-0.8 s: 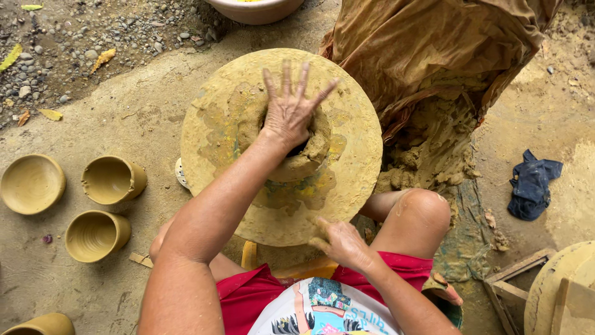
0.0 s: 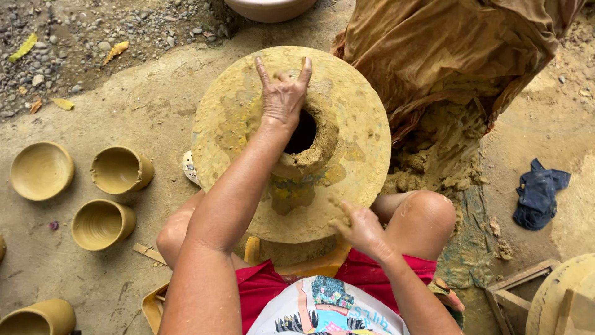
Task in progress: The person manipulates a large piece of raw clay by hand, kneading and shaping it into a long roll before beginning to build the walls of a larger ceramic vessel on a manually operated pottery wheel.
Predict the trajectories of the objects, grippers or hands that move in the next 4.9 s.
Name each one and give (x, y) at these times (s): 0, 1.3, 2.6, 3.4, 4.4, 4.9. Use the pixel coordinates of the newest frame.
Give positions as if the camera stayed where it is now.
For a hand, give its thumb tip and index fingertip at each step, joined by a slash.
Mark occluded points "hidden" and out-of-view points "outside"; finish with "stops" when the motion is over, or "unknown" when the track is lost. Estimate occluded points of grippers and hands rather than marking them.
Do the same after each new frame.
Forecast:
unfinished clay vessel: (299, 141) (295, 131) (298, 120) (293, 125) (299, 125) (299, 121)
left hand: (283, 93)/(307, 53) (199, 122)/(177, 118) (318, 255)/(314, 247) (287, 235)/(281, 227) (219, 161)/(186, 156) (243, 196)/(210, 202)
right hand: (330, 219)/(332, 194) (346, 105)/(344, 98) (344, 125)/(348, 117) (338, 132)/(342, 123) (346, 142)/(354, 135) (335, 122)/(339, 124)

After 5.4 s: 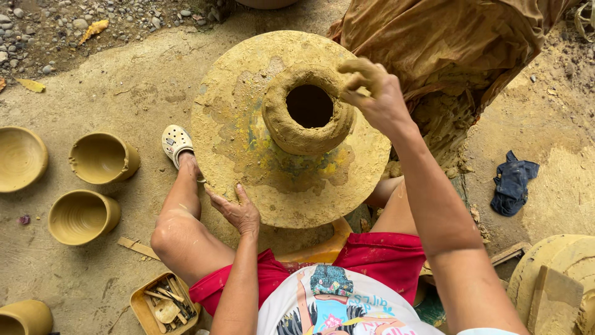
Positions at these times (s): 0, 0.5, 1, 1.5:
left hand: (239, 184)/(203, 189) (231, 176)/(193, 176) (226, 156)/(186, 151) (300, 148)/(256, 114)
right hand: (343, 92)/(341, 79) (338, 96)/(325, 91) (359, 87)/(360, 71) (354, 83)/(345, 74)

